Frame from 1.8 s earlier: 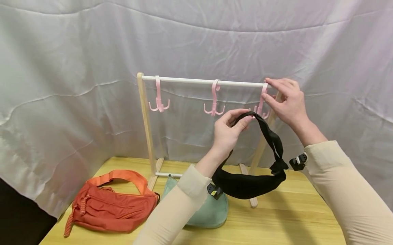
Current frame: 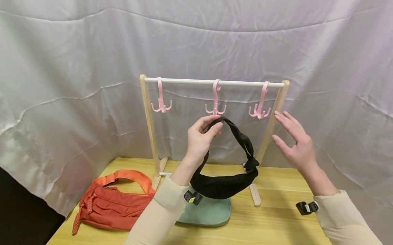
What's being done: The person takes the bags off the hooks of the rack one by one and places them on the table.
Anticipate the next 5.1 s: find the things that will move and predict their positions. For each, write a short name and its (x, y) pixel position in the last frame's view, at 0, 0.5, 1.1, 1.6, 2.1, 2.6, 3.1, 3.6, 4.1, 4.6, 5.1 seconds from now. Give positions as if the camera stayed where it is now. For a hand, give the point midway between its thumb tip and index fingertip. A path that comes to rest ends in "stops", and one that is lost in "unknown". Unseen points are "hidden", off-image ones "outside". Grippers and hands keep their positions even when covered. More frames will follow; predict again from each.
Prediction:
black shoulder bag: (223, 185) (222, 184) (223, 184) (220, 186) (217, 192) (217, 199) (219, 202) stops
left hand: (222, 121) (219, 121) (218, 121) (214, 121) (206, 124) (201, 128) (200, 135) (195, 142) (192, 151) (186, 158) (185, 162)
right hand: (276, 127) (264, 151) (252, 165) (247, 170) (244, 173) (245, 173) (248, 174) (250, 174) stops

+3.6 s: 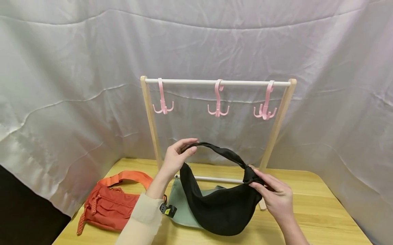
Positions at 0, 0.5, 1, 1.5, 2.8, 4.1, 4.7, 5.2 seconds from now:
black shoulder bag: (222, 208) (223, 209) (224, 208) (223, 208) (225, 206) (258, 213) (276, 216) (288, 216)
left hand: (197, 144) (194, 153) (188, 160) (188, 164) (187, 163) (219, 174) (235, 179) (248, 182)
right hand: (255, 178) (255, 180) (256, 179) (257, 177) (270, 176) (302, 184) (316, 190) (324, 188)

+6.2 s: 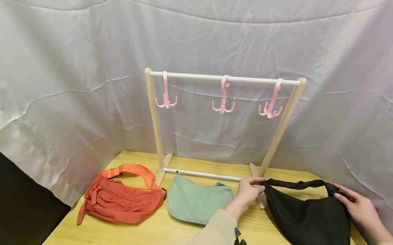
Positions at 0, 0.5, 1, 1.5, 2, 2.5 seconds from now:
left hand: (266, 184) (266, 188) (264, 190) (265, 189) (264, 183) (254, 173)
right hand: (336, 187) (332, 191) (331, 198) (333, 200) (334, 195) (325, 183)

